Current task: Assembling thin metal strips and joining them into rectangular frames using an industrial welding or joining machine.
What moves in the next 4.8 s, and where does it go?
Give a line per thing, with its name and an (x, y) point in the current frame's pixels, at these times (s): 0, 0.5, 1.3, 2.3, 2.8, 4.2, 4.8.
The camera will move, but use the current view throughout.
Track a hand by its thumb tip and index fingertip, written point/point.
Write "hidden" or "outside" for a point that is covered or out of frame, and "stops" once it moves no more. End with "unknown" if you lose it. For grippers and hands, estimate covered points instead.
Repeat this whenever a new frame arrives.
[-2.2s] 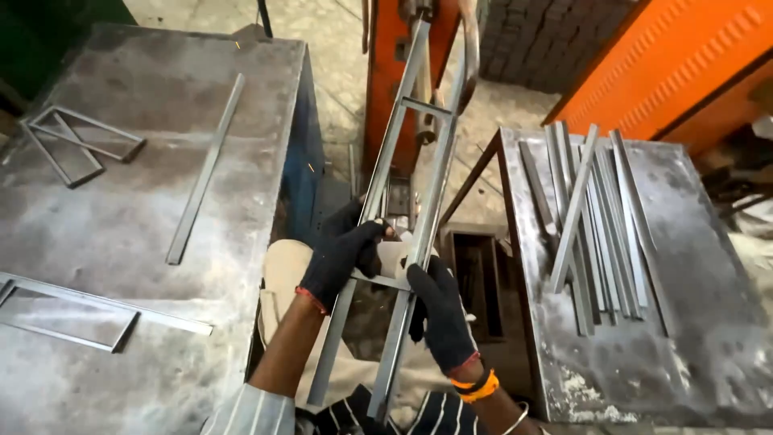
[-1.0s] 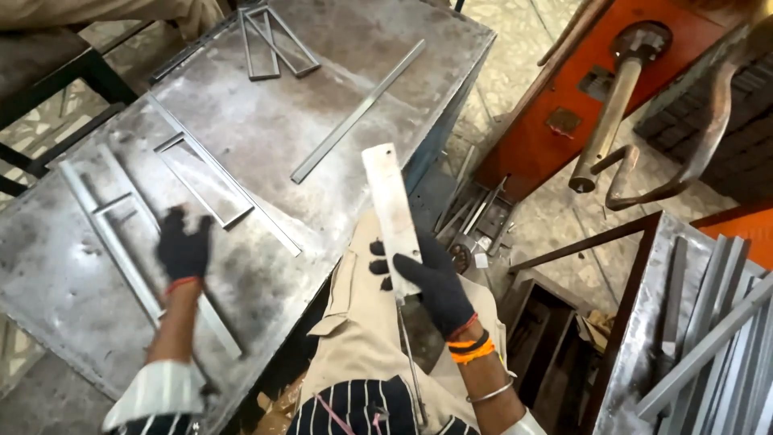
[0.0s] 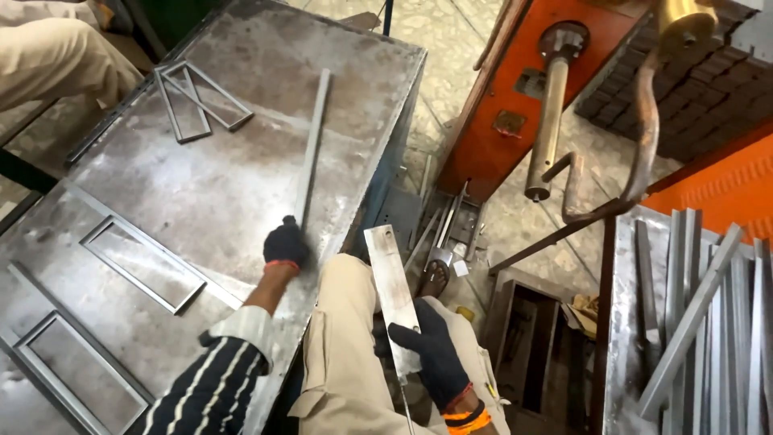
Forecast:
flat metal gauge plate with rod: (393, 298) (400, 295) (397, 299) (416, 238) (512, 223) (410, 286) (430, 281)
long metal channel strip: (312, 155) (311, 153) (305, 154) (403, 181) (499, 236) (408, 306) (430, 307)
rectangular metal frame with long rail: (147, 259) (147, 259) (147, 259) (147, 259) (147, 259) (167, 276) (241, 314)
left hand: (296, 237)/(292, 225) (297, 231)/(280, 217) (280, 226)/(278, 225) (391, 245)/(396, 247) (444, 268)/(446, 285) (236, 298)/(200, 276) (244, 294)/(245, 289)
right hand: (394, 328)/(392, 309) (398, 323)/(398, 308) (396, 326)/(392, 310) (414, 267)/(428, 257) (490, 254)/(511, 244) (436, 316)/(401, 352) (454, 319)/(418, 351)

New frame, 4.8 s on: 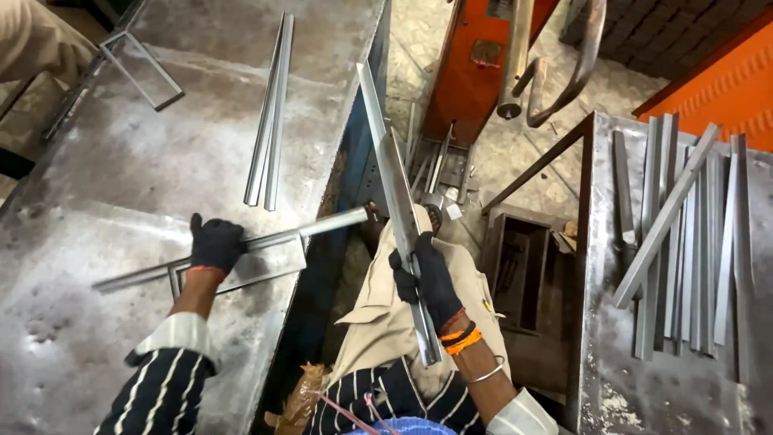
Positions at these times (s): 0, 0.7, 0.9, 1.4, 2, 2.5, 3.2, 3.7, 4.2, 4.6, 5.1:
flat metal gauge plate with rod: (401, 199) (406, 196) (418, 193) (496, 203) (562, 190) hidden hidden hidden hidden hidden hidden
long metal channel strip: (396, 215) (405, 211) (420, 211) (511, 217) (598, 185) (572, 181) (586, 108) (594, 61) (584, 105) (556, 189) (551, 198)
rectangular metal frame with long rail: (236, 256) (353, 174) (382, 179) (474, 188) (549, 152) (533, 151) (544, 83) (554, 36) (553, 52) (516, 151) (502, 169)
left hand: (238, 242)/(238, 238) (347, 151)/(345, 136) (375, 155)/(371, 130) (450, 169)/(439, 112) (510, 141)/(502, 89) (502, 152)/(491, 98) (504, 113)/(507, 104) (529, 67)/(523, 59) (534, 72)/(530, 70) (472, 164)/(470, 162) (457, 190)/(469, 168)
right hand: (426, 232)/(396, 264) (417, 253)/(404, 253) (426, 244)/(408, 262) (485, 265)/(464, 274) (552, 235)/(514, 271) (529, 250)/(491, 266) (561, 168)/(510, 187) (567, 108)/(555, 106) (579, 123)/(548, 153) (484, 233)/(479, 220) (468, 263)/(463, 245)

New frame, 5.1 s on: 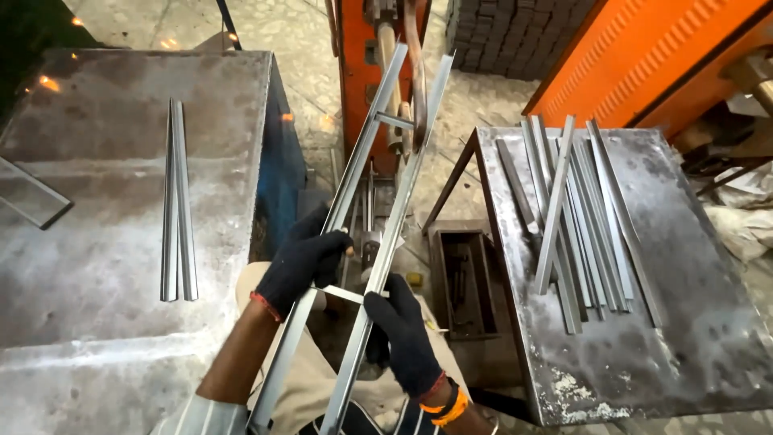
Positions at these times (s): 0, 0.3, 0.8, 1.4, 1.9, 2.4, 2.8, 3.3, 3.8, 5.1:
flat metal gauge plate with rod: hidden hidden hidden (378, 238) (349, 200) (367, 257) (308, 281) (274, 291) (296, 270) (298, 180)
long metal channel strip: (394, 230) (388, 234) (378, 244) (358, 233) (334, 192) (273, 214) (164, 322) outside outside hidden
rectangular metal frame with long rail: (359, 211) (355, 211) (348, 218) (324, 203) (302, 182) (240, 207) (125, 326) outside outside hidden
long metal channel strip: (185, 201) (185, 201) (185, 201) (185, 201) (185, 201) (185, 201) (185, 201) (185, 201) (166, 189) (290, 175)
left hand: (345, 234)/(352, 210) (340, 227)/(345, 213) (332, 243)/(340, 215) (319, 225)/(319, 230) (309, 210)/(293, 173) (260, 221)/(245, 211) (154, 327)/(131, 336) outside (179, 276)/(173, 277) (313, 267)/(325, 271)
right hand: (371, 297)/(367, 281) (371, 291)/(364, 281) (358, 306)/(357, 281) (364, 263)/(354, 267) (343, 236)/(360, 247) (367, 288)/(358, 285) (311, 290)/(304, 290) (274, 297)/(269, 300) (304, 287)/(299, 281) (298, 212)/(313, 194)

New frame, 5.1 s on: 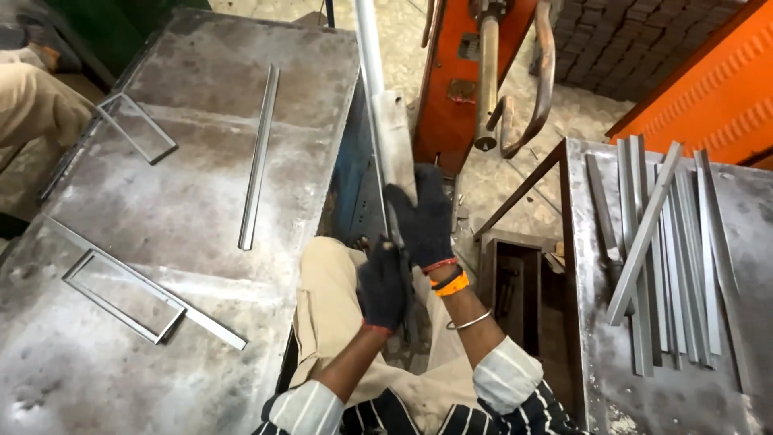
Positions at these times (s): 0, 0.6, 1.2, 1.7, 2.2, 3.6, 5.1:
flat metal gauge plate with rod: (396, 157) (353, 215) (336, 237) (362, 234) (367, 235) (416, 224) hidden
long metal channel strip: (384, 151) (340, 221) (337, 255) (357, 256) (364, 255) (411, 231) (517, 200)
rectangular metal frame with long rail: (129, 292) (129, 292) (129, 292) (133, 290) (196, 286) (371, 210) (493, 165)
left hand: (389, 245)/(398, 251) (334, 197)/(344, 195) (313, 205)/(329, 219) (202, 303)/(171, 301) (218, 264)/(216, 256) (356, 155)/(355, 147) (468, 188)/(467, 151)
right hand: (390, 188)/(408, 173) (356, 243)/(369, 225) (367, 260)/(332, 293) (389, 253)/(357, 286) (394, 255)/(364, 288) (428, 263)/(413, 290) (518, 264)/(484, 291)

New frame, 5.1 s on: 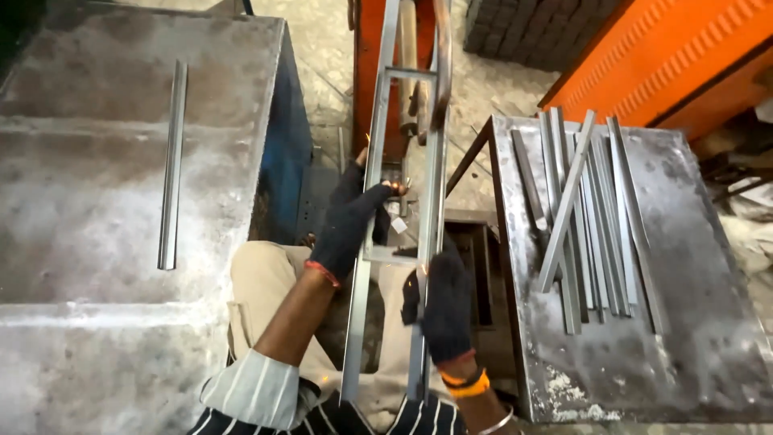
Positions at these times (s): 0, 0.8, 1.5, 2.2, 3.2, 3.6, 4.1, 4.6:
flat metal gauge plate with rod: hidden hidden hidden hidden hidden (371, 195) (290, 314) (280, 284)
long metal channel strip: (430, 199) (435, 132) (449, 109) (429, 214) (421, 219) (360, 217) (202, 255) (24, 393)
rectangular metal frame with long rail: (389, 172) (416, 79) (420, 72) (424, 263) (393, 302) (295, 284) (128, 286) outside
left hand: (385, 191)/(382, 153) (399, 126)/(401, 118) (409, 106)/(405, 101) (387, 209)/(388, 200) (374, 220)/(377, 194) (312, 232)/(313, 205) (177, 272)/(163, 274) outside
right hand: (443, 261)/(416, 290) (447, 163)/(430, 156) (455, 137)/(438, 156) (427, 271)/(430, 245) (408, 288)/(417, 263) (357, 232)/(358, 251) (310, 333)/(334, 336) (287, 309)/(287, 317)

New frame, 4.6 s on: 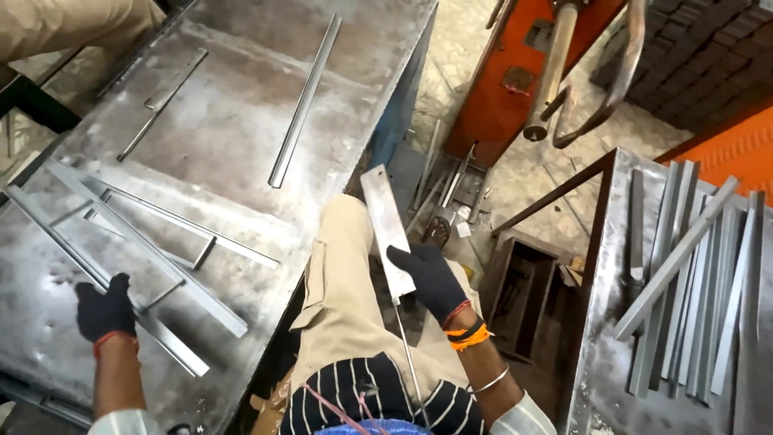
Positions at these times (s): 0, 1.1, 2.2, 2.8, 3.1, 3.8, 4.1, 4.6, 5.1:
flat metal gauge plate with rod: (389, 233) (410, 221) (402, 223) (402, 226) (405, 229) (399, 221) (396, 195) (447, 163) (464, 173)
long metal channel strip: (304, 101) (302, 99) (296, 108) (316, 123) (316, 123) (319, 109) (351, 122) (434, 137) (448, 173)
long metal channel strip: hidden (300, 98) (294, 107) (313, 122) (313, 122) (299, 123) (320, 124) stops
left hand: (125, 278)/(87, 286) (278, 182)/(276, 181) (266, 189)/(262, 189) (301, 181)/(287, 180) (307, 183)/(297, 190) (303, 171)/(312, 175) (360, 181)/(365, 185) (424, 235)/(421, 236) (411, 183)/(433, 184)
right hand: (390, 257)/(384, 265) (411, 240)/(405, 230) (407, 243)/(398, 237) (404, 246)/(395, 241) (406, 250)/(400, 243) (397, 245)/(391, 237) (395, 215)/(395, 206) (435, 193)/(456, 183) (457, 202)/(477, 191)

